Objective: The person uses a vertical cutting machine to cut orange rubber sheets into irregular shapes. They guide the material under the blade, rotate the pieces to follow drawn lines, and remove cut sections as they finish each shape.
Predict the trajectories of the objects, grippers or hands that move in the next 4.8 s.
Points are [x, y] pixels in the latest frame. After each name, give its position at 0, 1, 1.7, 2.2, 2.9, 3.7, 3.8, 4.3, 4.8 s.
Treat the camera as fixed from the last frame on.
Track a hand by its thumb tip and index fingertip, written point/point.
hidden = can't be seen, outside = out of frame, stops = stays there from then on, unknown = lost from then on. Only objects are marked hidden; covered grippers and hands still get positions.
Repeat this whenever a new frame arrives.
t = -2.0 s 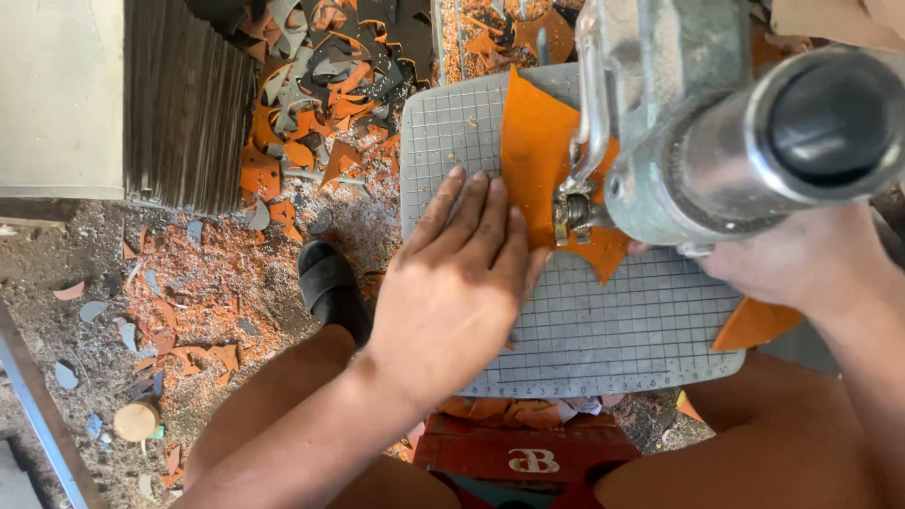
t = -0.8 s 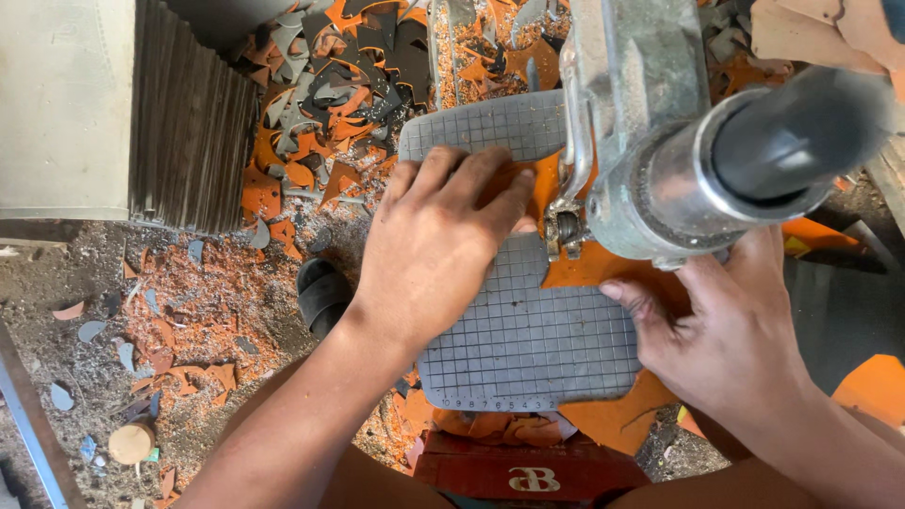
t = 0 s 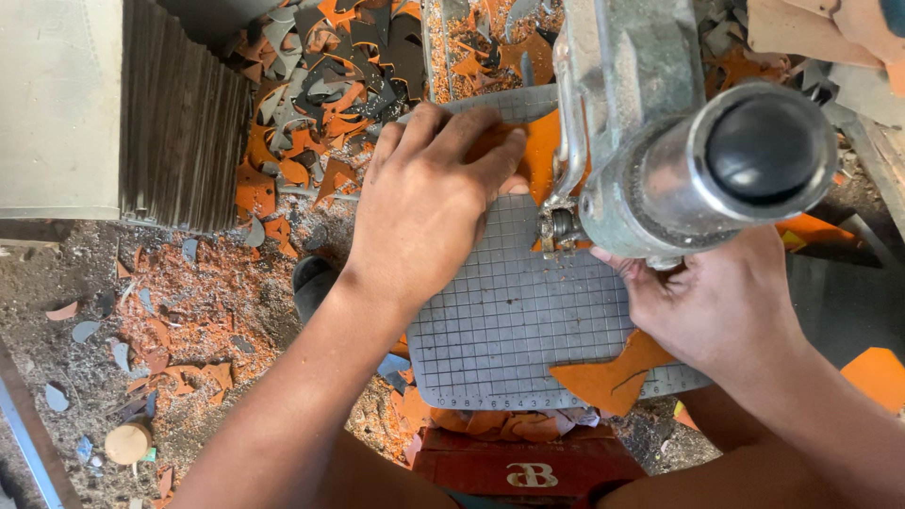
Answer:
orange rubber offcut with curved cutouts: [543, 163] [445, 158] [521, 252] [513, 229] [510, 231] [514, 207] [512, 206] [491, 195] [469, 195]
left hand: [513, 189]/[513, 140] [448, 251]/[401, 173] [493, 334]/[499, 289] [481, 297]/[484, 240] [487, 300]/[487, 257] [484, 260]/[475, 207] [485, 259]/[473, 205] [487, 266]/[469, 214] [492, 260]/[454, 241]
right hand: [613, 250]/[608, 238] [689, 405]/[646, 371] [609, 422]/[586, 353] [596, 395]/[572, 347] [612, 386]/[589, 348] [604, 341]/[583, 305] [605, 336]/[581, 302] [619, 313]/[605, 275] [629, 269]/[620, 255]

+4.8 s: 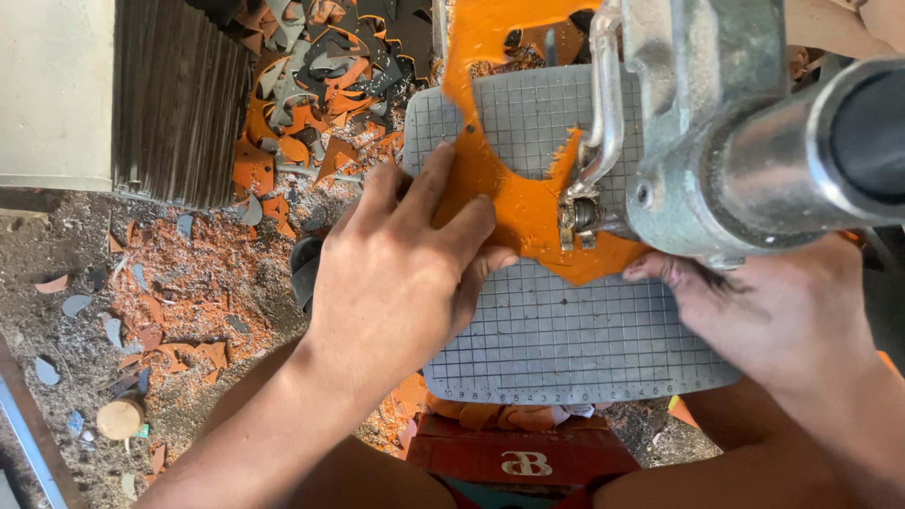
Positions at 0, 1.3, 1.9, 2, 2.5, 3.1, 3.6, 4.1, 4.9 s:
orange rubber offcut with curved cutouts: [488, 177] [467, 246] [477, 245] [485, 246] [508, 282] [530, 297] [531, 290] [538, 261] [531, 232]
left hand: [511, 246]/[471, 224] [445, 324]/[456, 256] [421, 303]/[476, 245] [427, 304]/[475, 259] [485, 383]/[487, 322] [506, 389]/[527, 344] [502, 372]/[516, 320] [519, 351]/[513, 304] [542, 322]/[518, 275]
right hand: [653, 261]/[644, 246] [655, 221]/[663, 193] [624, 274]/[649, 241] [613, 276]/[655, 249] [630, 230]/[626, 218] [609, 399]/[622, 284] [581, 394]/[591, 340] [605, 377]/[596, 316] [621, 322]/[603, 274]

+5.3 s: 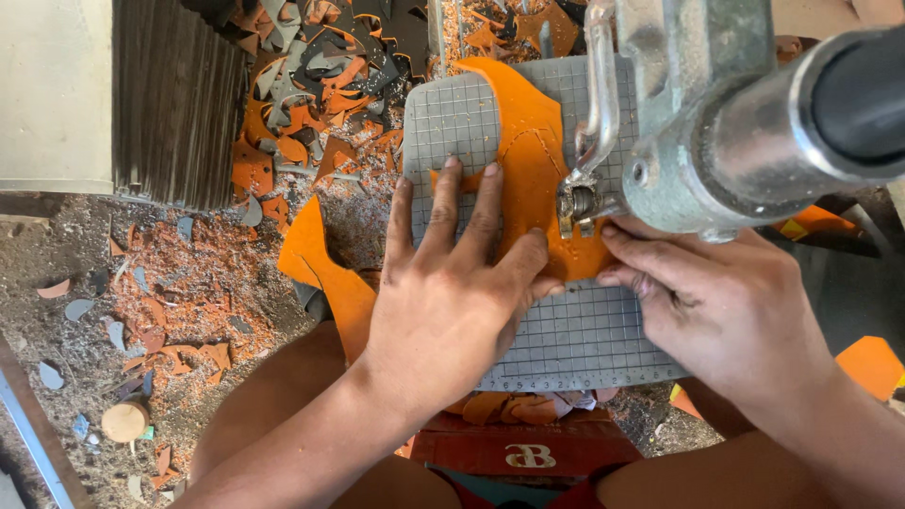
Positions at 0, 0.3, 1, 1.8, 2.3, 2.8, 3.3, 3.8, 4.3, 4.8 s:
orange rubber offcut with curved cutouts: [526, 205] [528, 199] [533, 234] [554, 251] [570, 259] [573, 252] [560, 234] [554, 218] [689, 349] [686, 313]
rounded orange rubber cutout: hidden hidden hidden hidden hidden hidden hidden hidden [538, 184] [389, 81]
left hand: [559, 283]/[520, 252] [581, 269]/[538, 238] [424, 236]/[503, 213] [495, 255]/[498, 228] [525, 288]/[519, 236] [539, 286]/[519, 240] [539, 266]/[519, 224] [545, 254]/[520, 207] [551, 220]/[519, 127] [331, 101]/[353, 86]
right hand: [636, 277]/[613, 244] [655, 246]/[628, 214] [642, 200]/[648, 176] [612, 226]/[620, 177] [615, 348]/[632, 290] [671, 298]/[634, 257] [679, 271]/[646, 232] [672, 260]/[647, 244] [655, 220]/[659, 190] [701, 199]/[735, 164]

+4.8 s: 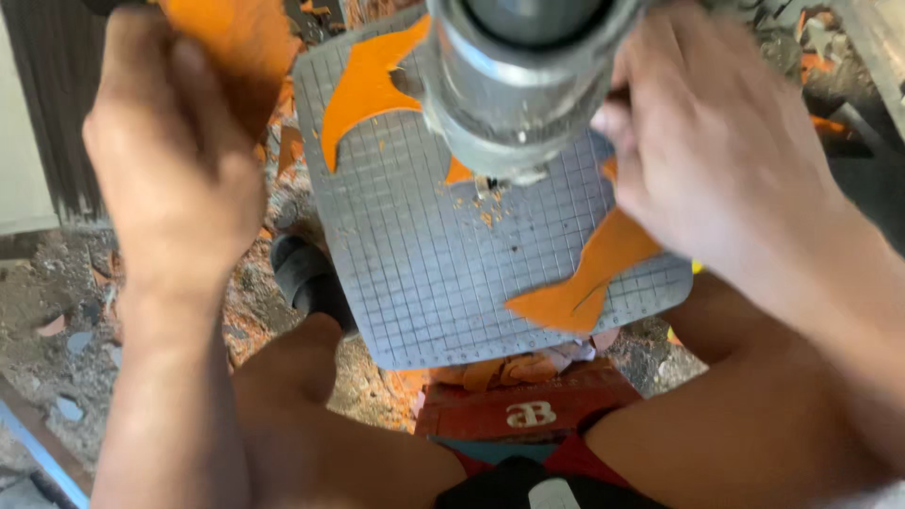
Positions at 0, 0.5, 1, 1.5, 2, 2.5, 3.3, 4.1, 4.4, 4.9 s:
orange rubber offcut with curved cutouts: [611, 247] [702, 132] hidden hidden hidden hidden hidden hidden hidden hidden
rounded orange rubber cutout: [240, 49] [244, 126] [415, 433] hidden hidden hidden hidden hidden hidden hidden
large orange rubber sheet with three black dots: hidden hidden hidden hidden hidden outside [626, 252] [437, 262] [405, 219] [396, 167]
left hand: [176, 79]/[203, 61] [203, 133]/[219, 143] [378, 417]/[370, 418] [443, 422]/[453, 346] [430, 439]/[411, 388] [422, 446]/[447, 394] [486, 343]/[467, 292] [469, 372]/[464, 280] [402, 367]/[436, 262] [418, 324]/[439, 209]
right hand: [610, 126]/[631, 81] [649, 19]/outside [725, 86]/[737, 63] [637, 233]/[638, 223] [676, 215]/[669, 185] [869, 239]/[847, 172] [656, 197]/[658, 119] [579, 301]/[556, 248] [588, 239]/[550, 213] [548, 231]/[537, 205]

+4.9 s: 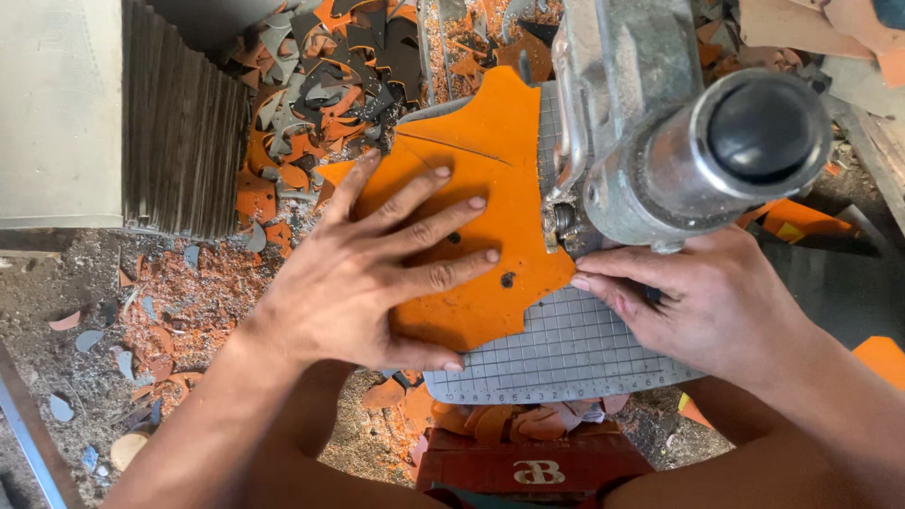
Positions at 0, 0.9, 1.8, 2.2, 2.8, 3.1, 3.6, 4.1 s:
large orange rubber sheet with three black dots: [455, 219] [459, 197] [442, 232] [441, 242] [471, 291] [473, 300] [523, 345] [570, 354]
left hand: [462, 372]/[495, 264] [457, 341]/[492, 218] [512, 356]/[476, 233] [541, 353]/[473, 237] [592, 346]/[483, 264] [603, 345]/[468, 273] [591, 470]/[580, 448] [488, 444]/[485, 368]
right hand: [591, 293]/[583, 268] [586, 283]/[594, 258] [615, 261]/[603, 238] [603, 262]/[609, 238] [612, 278]/[600, 240] [602, 334]/[591, 274] [617, 429]/[607, 319] [658, 453]/[627, 323]

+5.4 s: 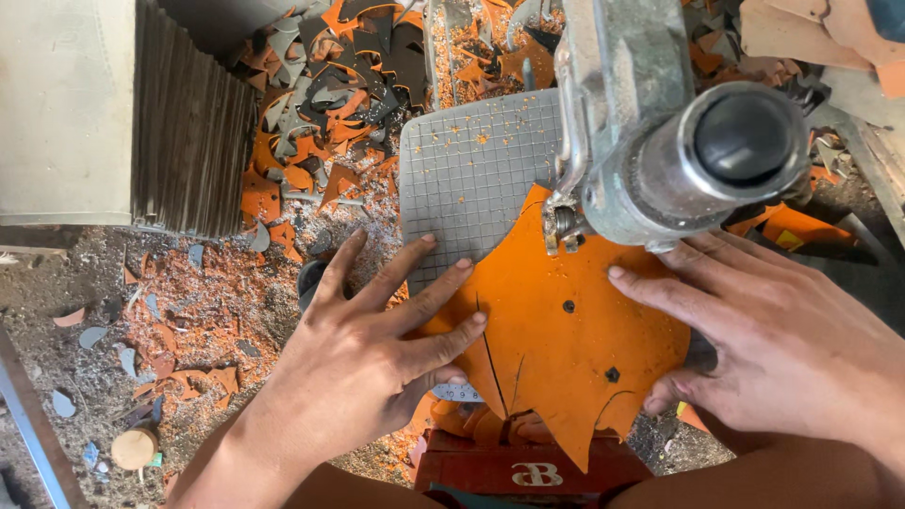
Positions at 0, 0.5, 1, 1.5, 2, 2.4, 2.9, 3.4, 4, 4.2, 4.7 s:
large orange rubber sheet with three black dots: [563, 314] [569, 297] [574, 283] [577, 278] [579, 259] [575, 237] [547, 220] [533, 211] [531, 212] [528, 211] [519, 216]
left hand: [442, 380]/[478, 333] [464, 379]/[485, 320] [483, 371]/[491, 311] [489, 365]/[496, 308] [504, 354]/[500, 296] [535, 351]/[515, 289] [577, 342]/[529, 289] [599, 340]/[542, 276] [504, 311]/[500, 187] [510, 309]/[495, 190] [532, 309]/[478, 218]
right hand: [659, 402]/[622, 269] [677, 375]/[622, 245] [687, 361]/[696, 277] [615, 413]/[662, 324] [619, 375]/[663, 293] [657, 339]/[669, 264] [691, 273]/[688, 251] [707, 209]/[709, 197] [681, 217]/[700, 177] [651, 292]/[684, 237] [619, 343]/[621, 294]

